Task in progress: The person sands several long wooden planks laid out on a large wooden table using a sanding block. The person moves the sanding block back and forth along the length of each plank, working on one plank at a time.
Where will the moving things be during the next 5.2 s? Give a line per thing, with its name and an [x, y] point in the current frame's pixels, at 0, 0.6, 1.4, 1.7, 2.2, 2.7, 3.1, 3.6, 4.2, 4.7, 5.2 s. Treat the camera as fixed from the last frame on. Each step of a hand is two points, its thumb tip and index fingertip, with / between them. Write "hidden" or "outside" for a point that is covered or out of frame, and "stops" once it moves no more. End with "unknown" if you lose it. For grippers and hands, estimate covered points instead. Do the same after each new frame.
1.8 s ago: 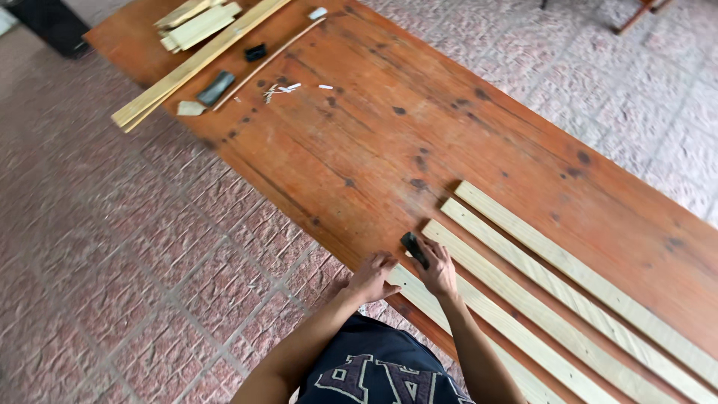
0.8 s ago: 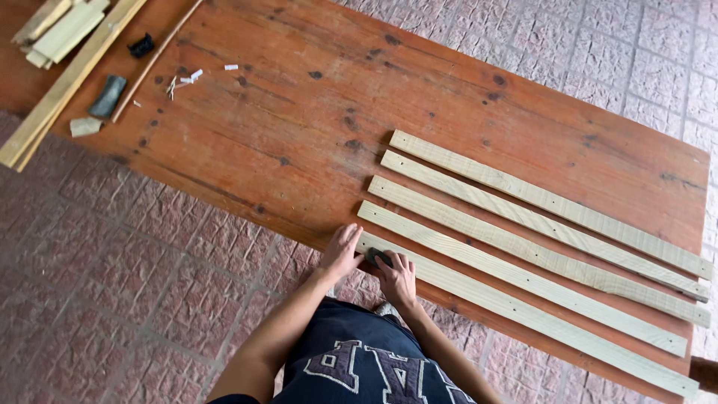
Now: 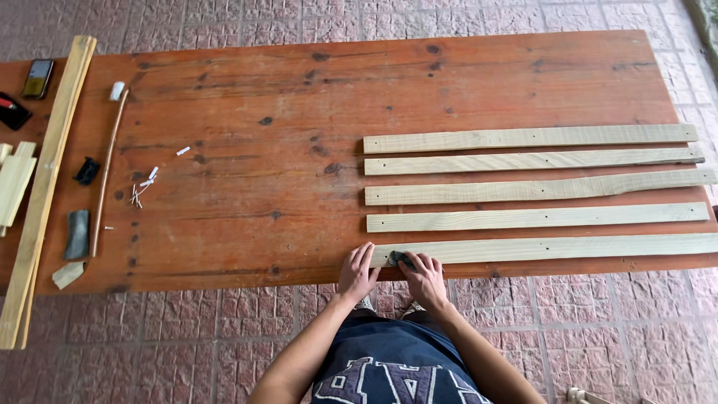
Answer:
dark sanding block: [403, 259] [399, 263] [418, 263] [409, 261] [427, 255] [427, 262] [428, 255] [440, 256] [444, 262] [438, 262] [438, 258]
left hand: [380, 269]/[374, 246] [379, 271]/[375, 248] [386, 270]/[385, 253] [401, 275]/[388, 249] [397, 267]/[389, 248] [398, 265]/[390, 244] [398, 264]/[389, 244] [395, 266]/[395, 247] [396, 269]/[395, 250] [395, 271]/[401, 251] [394, 272]/[403, 252]
right hand: [409, 275]/[399, 263] [405, 278]/[391, 268] [422, 279]/[410, 266] [410, 271]/[399, 264] [427, 268]/[412, 259] [428, 276]/[415, 263] [424, 268]/[412, 256] [438, 270]/[426, 257] [444, 276]/[430, 264] [437, 279]/[424, 264] [434, 273]/[422, 260]

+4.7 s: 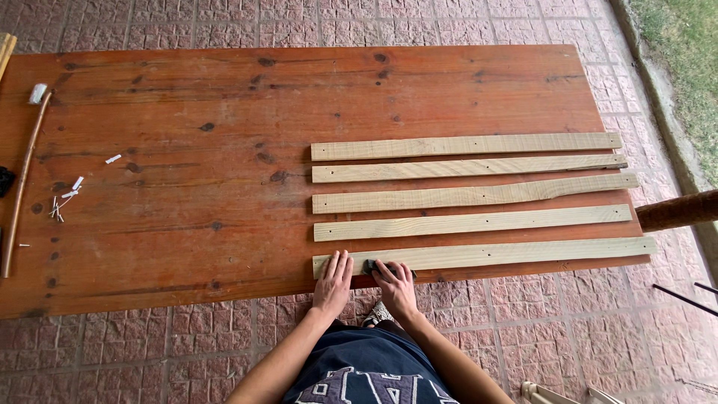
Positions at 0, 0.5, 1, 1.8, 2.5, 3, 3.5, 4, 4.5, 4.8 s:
dark sanding block: [387, 269] [387, 265] [398, 263] [402, 262] [400, 261] [406, 265] [398, 267] [398, 265] [417, 260] [397, 269]
left hand: [345, 280]/[351, 260] [343, 281]/[351, 260] [343, 282]/[350, 261] [355, 280]/[356, 262] [365, 275]/[358, 258] [366, 270]/[358, 254] [375, 273]/[359, 256] [374, 277]/[361, 256] [377, 276]/[366, 254] [376, 276]/[366, 254]
right hand: [386, 286]/[373, 272] [384, 281]/[371, 268] [396, 279]/[384, 267] [399, 274]/[389, 262] [396, 272]/[387, 260] [404, 277]/[395, 268] [399, 281]/[387, 271] [394, 280]/[384, 266] [410, 272]/[401, 260] [393, 283]/[383, 272]

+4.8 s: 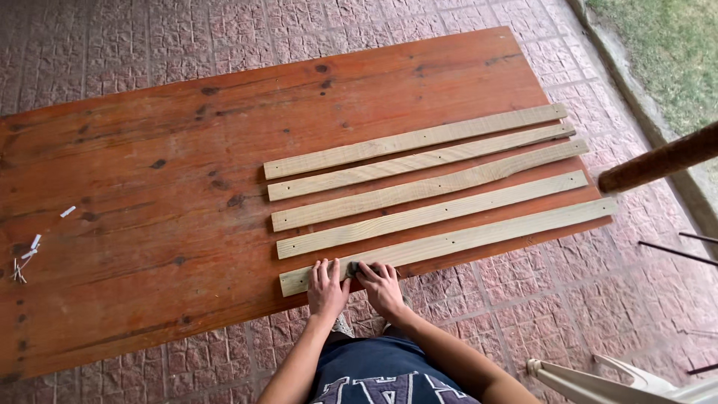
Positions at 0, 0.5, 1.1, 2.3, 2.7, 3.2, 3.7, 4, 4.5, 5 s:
dark sanding block: [369, 270] [377, 263] [379, 260] [378, 260] [389, 263] [392, 266] [380, 267] [396, 259] [388, 270] [377, 265]
right hand: [367, 285]/[356, 276] [373, 278]/[362, 268] [377, 273]/[365, 264] [372, 273]/[363, 264] [390, 276]/[374, 269] [388, 279]/[376, 270] [377, 282]/[364, 275] [392, 272]/[380, 264] [384, 284]/[372, 278] [368, 277]/[359, 271]

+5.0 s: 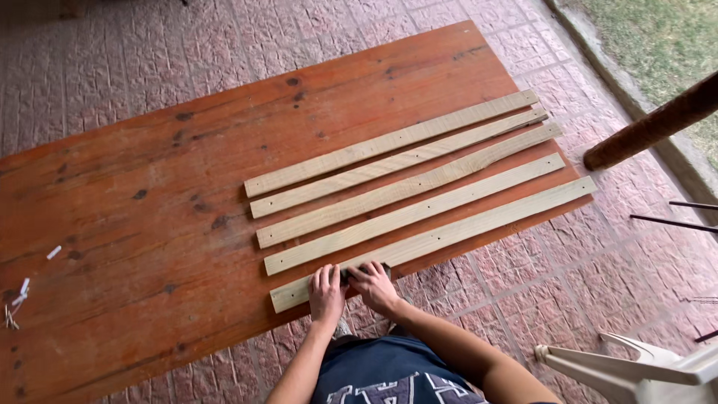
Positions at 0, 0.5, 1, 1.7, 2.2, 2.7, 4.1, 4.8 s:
dark sanding block: [365, 273] [383, 266] [387, 270] [391, 270] [385, 283] [378, 268] [384, 263] [396, 265]
left hand: [348, 287]/[337, 266] [348, 288]/[338, 267] [351, 289]/[339, 271] [350, 289]/[338, 270] [351, 289]/[338, 271] [350, 289]/[338, 271] [349, 289]/[338, 272] [364, 292]/[355, 277]
right hand: [357, 285]/[347, 280] [378, 280]/[364, 270] [386, 286]/[373, 279] [389, 284]/[376, 276] [384, 298]/[371, 291] [374, 281]/[362, 274] [380, 275]/[369, 271] [393, 278]/[382, 273]

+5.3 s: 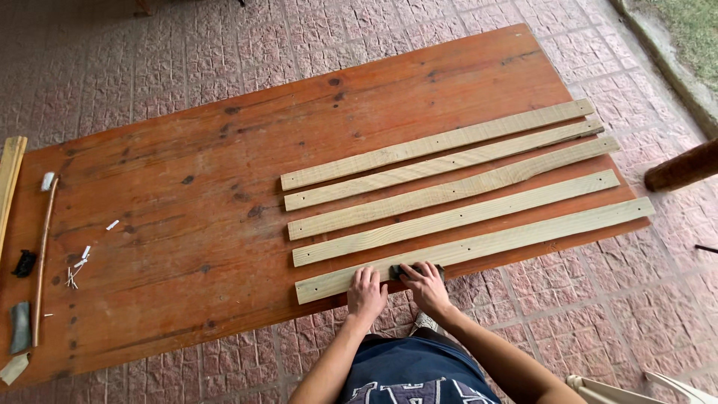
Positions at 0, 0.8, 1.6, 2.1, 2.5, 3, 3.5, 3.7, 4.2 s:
dark sanding block: [415, 272] [426, 268] [432, 264] [419, 273] [425, 260] [439, 263] [434, 265] [445, 260] [427, 266]
left hand: [386, 285]/[378, 275] [390, 287]/[382, 270] [392, 287]/[382, 272] [392, 288]/[384, 268] [397, 284]/[386, 266] [396, 282]/[389, 262] stops
right hand: [412, 285]/[400, 278] [424, 284]/[411, 275] [430, 278]/[418, 270] [416, 288]/[404, 279] [418, 272]/[408, 265] [435, 276]/[423, 267] [432, 281]/[418, 272] [441, 273]/[429, 266] [424, 278]/[412, 272]

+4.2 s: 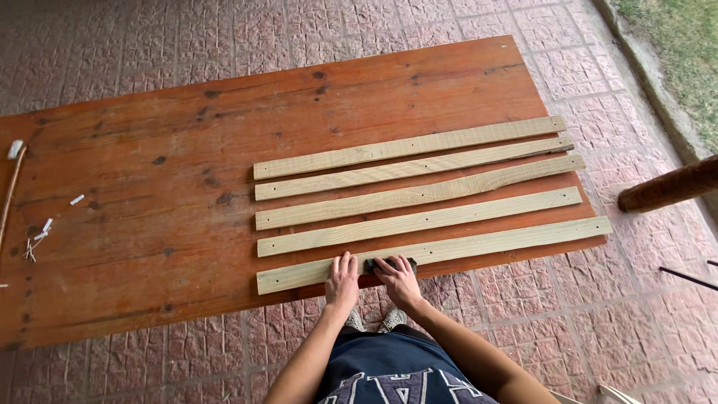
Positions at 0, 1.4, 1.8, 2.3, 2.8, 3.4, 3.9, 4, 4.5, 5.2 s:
dark sanding block: [389, 266] [404, 258] [410, 262] [400, 266] [400, 259] [408, 255] [420, 257] [416, 254] [419, 261] [425, 263]
left hand: [357, 277]/[354, 261] [378, 284]/[371, 266] [377, 281]/[370, 265] [383, 278]/[370, 260] [381, 279]/[370, 256] [379, 278]/[370, 259] [375, 276]/[371, 264] [375, 275]/[371, 263] [378, 278]/[372, 263] [384, 279]/[376, 260]
right hand: [385, 278]/[374, 271] [398, 269]/[387, 263] [406, 273]/[397, 269] [395, 277]/[385, 271] [392, 270]/[383, 264] [400, 266]/[391, 260] [415, 269]/[404, 262] [411, 267]/[400, 258] [415, 274]/[404, 265] [420, 276]/[409, 266]

